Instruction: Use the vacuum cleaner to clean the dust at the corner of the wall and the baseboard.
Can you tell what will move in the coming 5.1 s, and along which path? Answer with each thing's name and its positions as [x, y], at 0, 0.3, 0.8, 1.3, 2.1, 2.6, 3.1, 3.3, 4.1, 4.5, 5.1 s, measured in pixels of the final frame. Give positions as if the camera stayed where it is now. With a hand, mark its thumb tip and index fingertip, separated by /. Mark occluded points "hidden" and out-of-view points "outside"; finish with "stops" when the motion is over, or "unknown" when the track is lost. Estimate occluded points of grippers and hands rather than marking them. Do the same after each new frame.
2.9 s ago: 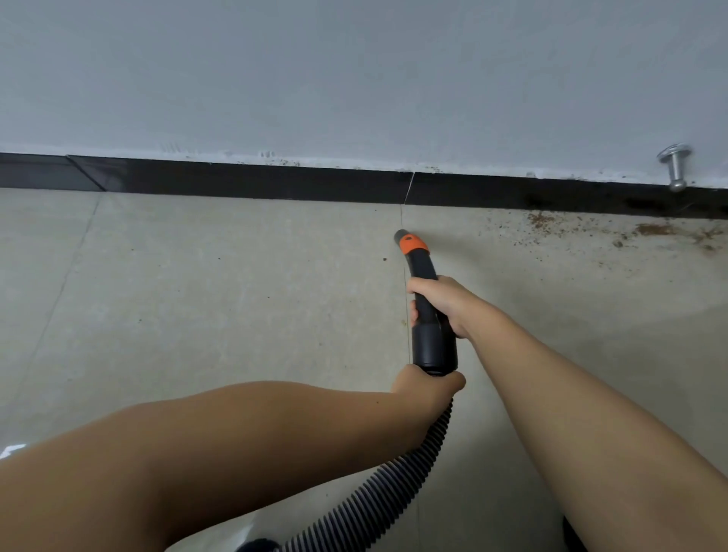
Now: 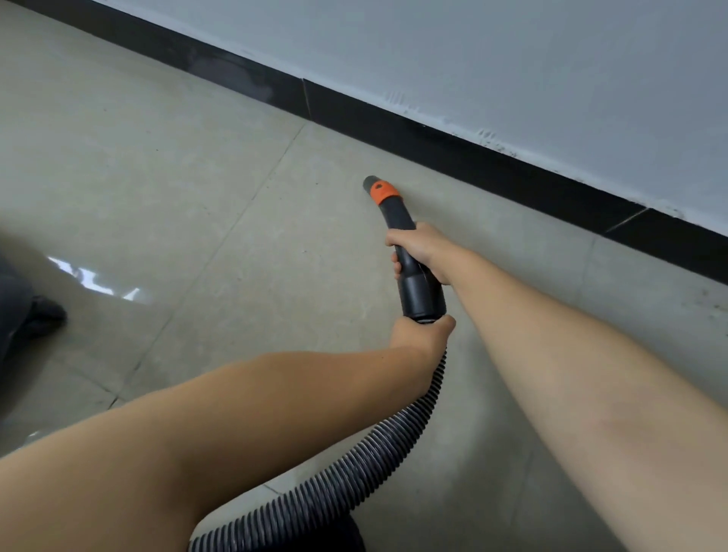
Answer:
black vacuum hose with orange-tipped nozzle: [419, 287] [565, 346] [695, 469] outside outside outside outside outside outside outside outside
left hand: [454, 322]/[439, 326] [582, 401]/[564, 389] [721, 541]/[697, 528] outside outside outside outside outside outside outside outside
right hand: [387, 245]/[394, 241] [553, 287]/[559, 284] [680, 409]/[686, 413] outside outside outside outside outside outside outside outside

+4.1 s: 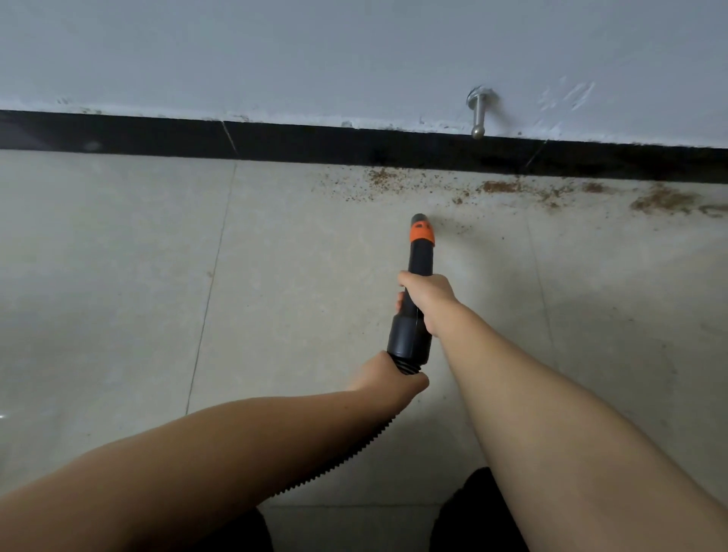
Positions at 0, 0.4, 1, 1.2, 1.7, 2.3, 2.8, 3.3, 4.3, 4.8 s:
black vacuum hose with orange-tipped nozzle: [411, 329] [450, 322] [433, 311] [399, 314] [403, 300] [391, 290] [348, 296] [386, 277] [338, 269] [375, 264]
left hand: [420, 379]/[412, 371] [455, 373]/[447, 368] [441, 362]/[432, 355] [409, 364]/[400, 356] [413, 348]/[405, 341] [396, 336]/[389, 328] [363, 339]/[355, 334] [390, 320]/[382, 311] [345, 308]/[336, 303] [382, 305]/[373, 297]
right hand: [397, 286]/[401, 283] [438, 280]/[444, 281] [422, 270]/[428, 271] [382, 273]/[387, 272] [386, 262]/[390, 260] [382, 251]/[388, 251] [329, 257]/[332, 256] [379, 240]/[385, 239] [330, 229]/[336, 229] [369, 226]/[374, 225]

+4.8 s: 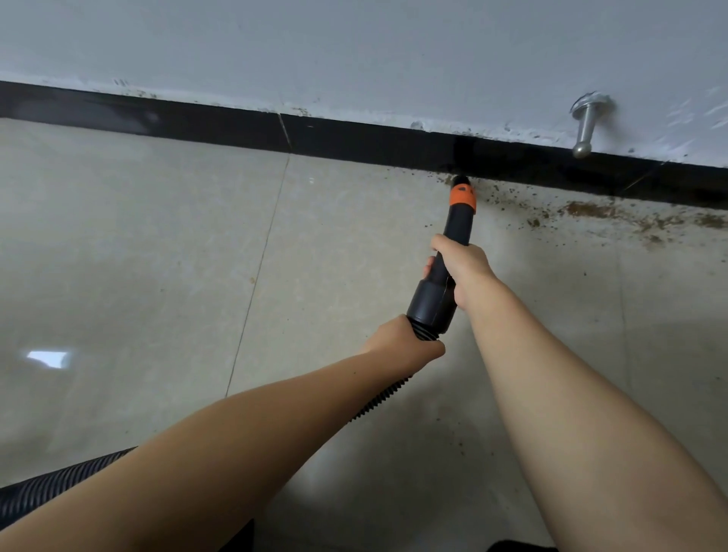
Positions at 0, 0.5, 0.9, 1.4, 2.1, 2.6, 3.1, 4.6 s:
black vacuum hose with orange-tipped nozzle: [432, 298] [445, 288] [428, 291] [402, 286] [381, 322] [413, 350] [457, 370] [556, 371]
left hand: [435, 347]/[426, 336] [448, 337]/[438, 327] [436, 338]/[427, 332] [414, 333]/[405, 327] [389, 374]/[380, 369] [415, 406]/[405, 402] [454, 433]/[441, 418] [575, 431]/[562, 419]
right hand: [430, 251]/[437, 251] [437, 243]/[445, 243] [414, 246]/[421, 244] [387, 241]/[393, 240] [372, 274]/[378, 273] [415, 296]/[421, 297] [460, 316]/[466, 318] [543, 315]/[548, 315]

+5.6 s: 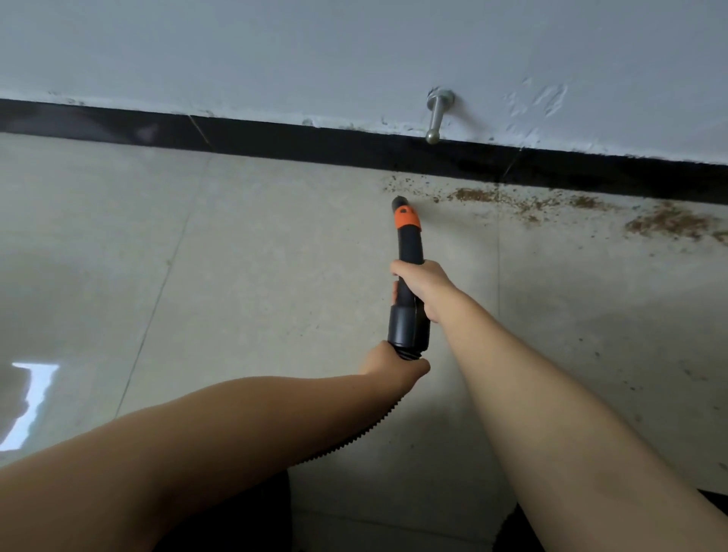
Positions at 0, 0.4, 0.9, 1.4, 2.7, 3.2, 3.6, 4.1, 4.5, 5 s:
black vacuum hose with orange-tipped nozzle: [409, 320] [417, 308] [406, 301] [400, 291] [410, 287] [472, 307] [435, 316] [485, 326] [455, 347] [503, 325]
left hand: [419, 365]/[412, 358] [422, 353]/[416, 343] [413, 344]/[404, 332] [405, 333]/[396, 323] [412, 329]/[406, 317] [469, 352]/[460, 339] [439, 361]/[428, 348] [479, 373]/[472, 364] [453, 396]/[443, 383] [502, 371]/[492, 357]
right hand: [392, 276]/[396, 275] [406, 266]/[411, 265] [393, 259]/[399, 257] [391, 249]/[397, 248] [404, 244]/[411, 244] [473, 265]/[479, 266] [430, 270]/[435, 270] [490, 282]/[494, 284] [454, 299]/[462, 300] [501, 279]/[507, 280]

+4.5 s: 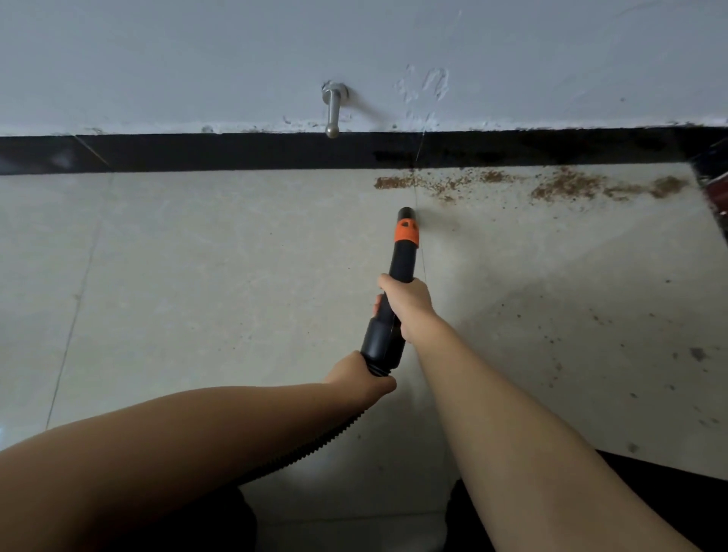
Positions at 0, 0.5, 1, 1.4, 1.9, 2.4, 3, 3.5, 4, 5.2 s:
black vacuum hose with orange-tipped nozzle: [384, 333] [427, 304] [442, 301] [425, 292] [439, 281] [387, 292] [423, 279] [394, 274] [357, 277] [446, 304]
left hand: [388, 381]/[379, 370] [430, 348]/[421, 337] [443, 344]/[434, 333] [431, 334]/[420, 324] [440, 323]/[430, 312] [397, 332]/[386, 321] [423, 319]/[413, 307] [399, 313]/[389, 302] [364, 315]/[356, 306] [452, 348]/[440, 338]
right hand: [378, 287]/[385, 286] [419, 261]/[426, 261] [436, 260]/[443, 260] [412, 251]/[418, 251] [432, 244]/[437, 243] [372, 251]/[376, 250] [419, 240]/[423, 239] [386, 234]/[393, 233] [349, 236]/[353, 235] [443, 260]/[450, 261]

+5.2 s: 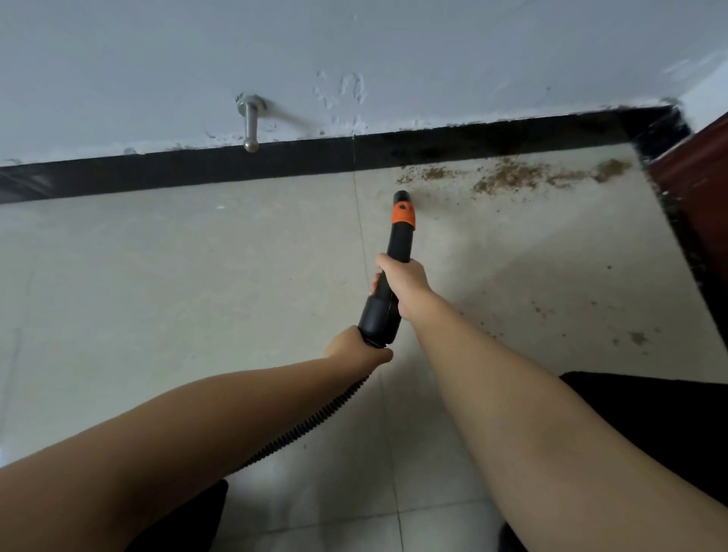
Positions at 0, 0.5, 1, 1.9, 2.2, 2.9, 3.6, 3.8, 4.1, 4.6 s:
black vacuum hose with orange-tipped nozzle: [381, 312] [455, 307] [437, 304] [467, 263] [441, 273] [456, 258] [421, 280] [429, 284] [489, 287] [497, 290]
left hand: [388, 355]/[377, 346] [468, 345]/[450, 337] [457, 341]/[441, 334] [484, 298]/[470, 294] [458, 306]/[445, 301] [465, 293]/[451, 284] [438, 314]/[421, 307] [443, 320]/[427, 312] [497, 325]/[482, 316] [511, 328]/[492, 320]
right hand: [376, 267]/[383, 268] [463, 259]/[463, 264] [428, 259]/[433, 260] [457, 227]/[462, 226] [426, 234]/[432, 233] [449, 222]/[455, 222] [401, 241]/[406, 239] [418, 245]/[425, 244] [484, 245]/[489, 250] [483, 249]/[486, 249]

